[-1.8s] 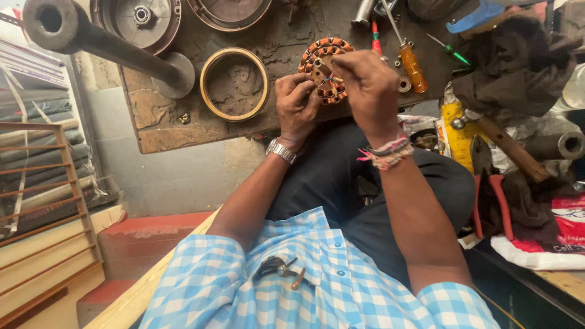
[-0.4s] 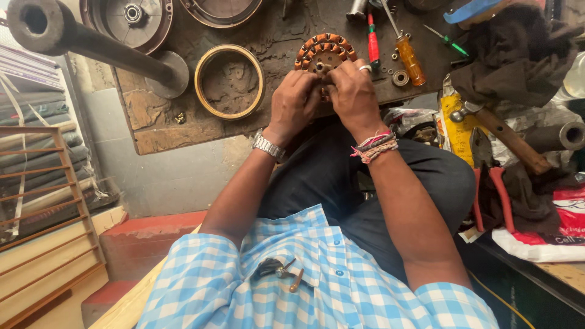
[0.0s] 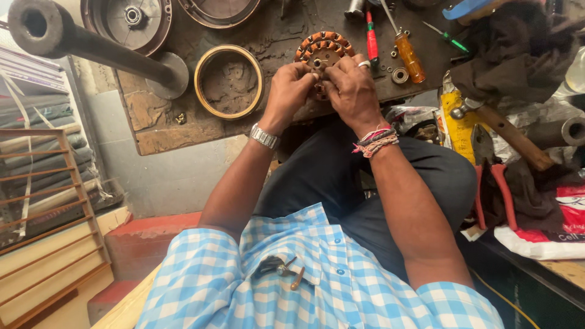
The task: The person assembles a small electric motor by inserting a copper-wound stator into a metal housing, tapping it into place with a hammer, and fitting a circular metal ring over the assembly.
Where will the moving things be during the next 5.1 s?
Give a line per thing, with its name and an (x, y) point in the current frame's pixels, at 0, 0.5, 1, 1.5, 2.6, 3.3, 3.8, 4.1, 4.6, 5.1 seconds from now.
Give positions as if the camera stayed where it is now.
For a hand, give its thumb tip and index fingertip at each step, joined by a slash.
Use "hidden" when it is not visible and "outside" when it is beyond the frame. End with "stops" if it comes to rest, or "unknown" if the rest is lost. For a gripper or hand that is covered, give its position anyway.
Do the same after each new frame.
left hand: (314, 74)/(318, 76) (316, 85)/(319, 73) (311, 85)/(314, 72) (317, 77)/(315, 73) (314, 79)/(315, 90) (317, 77)/(313, 73) (312, 87)/(319, 75) (315, 85)/(317, 73) (307, 72)/(307, 63) (319, 66)/(320, 56)
right hand: (326, 83)/(327, 75) (326, 79)/(327, 74) (328, 81)/(327, 72) (324, 80)/(328, 74) (324, 81)/(328, 73) (325, 79)/(328, 74) (326, 79)/(328, 72) (327, 79)/(328, 73) (335, 86)/(339, 80) (330, 91)/(341, 87)

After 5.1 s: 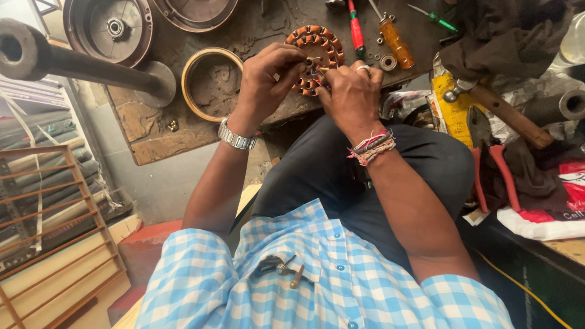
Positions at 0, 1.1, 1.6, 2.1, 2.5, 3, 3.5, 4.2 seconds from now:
copper-wound stator with shaft: (313, 60) (323, 59) (324, 59) (324, 57) (323, 57) (325, 57) (322, 59) (305, 59)
left hand: (301, 67)/(301, 57) (324, 28)/(317, 23) (323, 26)/(316, 24) (322, 27)/(315, 23) (323, 28)/(316, 25) (323, 26)/(314, 22) (323, 27)/(315, 15) (268, 12)/(268, 15)
right hand: (318, 90)/(329, 84) (325, 67)/(340, 67) (326, 71)/(333, 69) (320, 68)/(333, 65) (323, 70)/(334, 67) (325, 72)/(331, 68) (319, 66)/(326, 63) (308, 66)/(312, 60)

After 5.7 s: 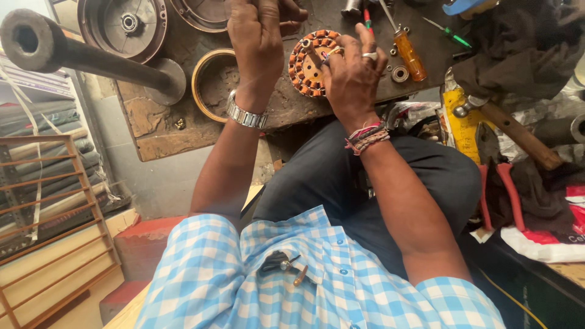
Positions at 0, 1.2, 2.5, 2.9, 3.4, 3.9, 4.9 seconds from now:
copper-wound stator with shaft: (316, 63) (317, 64) (326, 64) (327, 65) (326, 63) (327, 65) (336, 64)
thin pale wire: hidden (270, 58) (310, 65) (313, 64) (313, 64) (311, 78) (310, 117)
left hand: outside/(286, 4) (219, 70)/(227, 66) (332, 45)/(336, 34) (335, 40)/(336, 34) (337, 41)/(338, 33) (338, 40)/(337, 33) (342, 41)/(342, 33)
right hand: (325, 68)/(332, 65) (343, 59)/(340, 42) (335, 63)/(337, 61) (336, 73)/(340, 47) (331, 65)/(337, 55) (336, 68)/(337, 60) (333, 73)/(338, 70)

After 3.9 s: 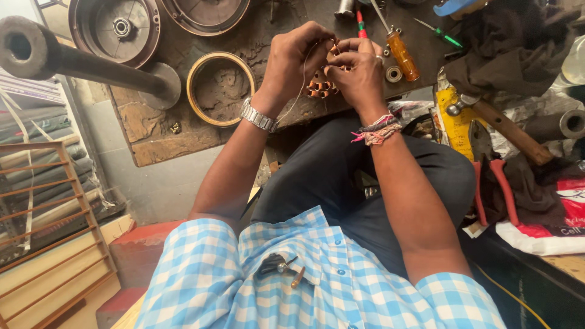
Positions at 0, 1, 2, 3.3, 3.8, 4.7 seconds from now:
thin pale wire: (303, 80) (303, 119) (299, 123) (323, 80) (302, 64) (303, 16)
left hand: (330, 43)/(328, 36) (333, 43)/(333, 35) (334, 45)/(335, 36) (332, 45)/(326, 40) (334, 44)/(336, 41) (348, 38)/(347, 38)
right hand: (329, 70)/(330, 62) (326, 74)/(331, 71) (329, 71)/(330, 65) (328, 77)/(333, 79) (348, 51)/(353, 33) (357, 43)/(363, 40)

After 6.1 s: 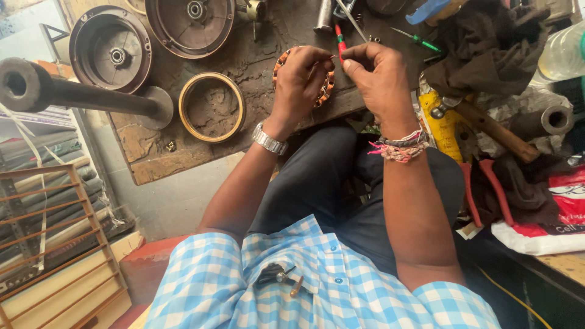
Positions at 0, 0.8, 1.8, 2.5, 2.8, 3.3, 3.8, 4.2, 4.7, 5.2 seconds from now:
thin pale wire: (335, 57) (332, 57) hidden hidden hidden hidden (333, 55) (330, 51) (364, 60) (477, 24)
left hand: (327, 63)/(326, 57) (329, 62)/(330, 59) (329, 65)/(327, 59) (329, 74)/(331, 67) (326, 64)/(325, 60) (327, 61)/(326, 58) (328, 59)/(325, 55) (323, 55)/(322, 52) (306, 45)/(305, 44) (234, 19)/(228, 3)
right hand: (343, 61)/(341, 53) (337, 57)/(341, 50) (341, 63)/(344, 49) (341, 59)/(337, 71) (348, 56)/(351, 51) (333, 65)/(338, 57) (345, 57)/(340, 57) (328, 59)/(327, 54) (399, 47)/(398, 47) (523, 28)/(533, 22)

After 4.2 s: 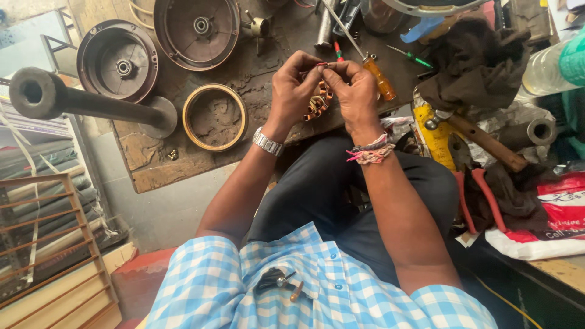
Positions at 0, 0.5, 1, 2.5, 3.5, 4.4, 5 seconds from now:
thin pale wire: (327, 64) (359, 73) (463, 42) hidden hidden hidden hidden
left hand: (321, 67)/(320, 65) (304, 58)/(304, 58) (238, 33)/(233, 18) (302, 134)/(285, 134) (314, 152)/(296, 149) (311, 161)/(295, 160) (316, 148)/(302, 145)
right hand: (325, 71)/(324, 66) (392, 62)/(391, 62) (505, 47)/(514, 41) (371, 137)/(376, 123) outside unknown

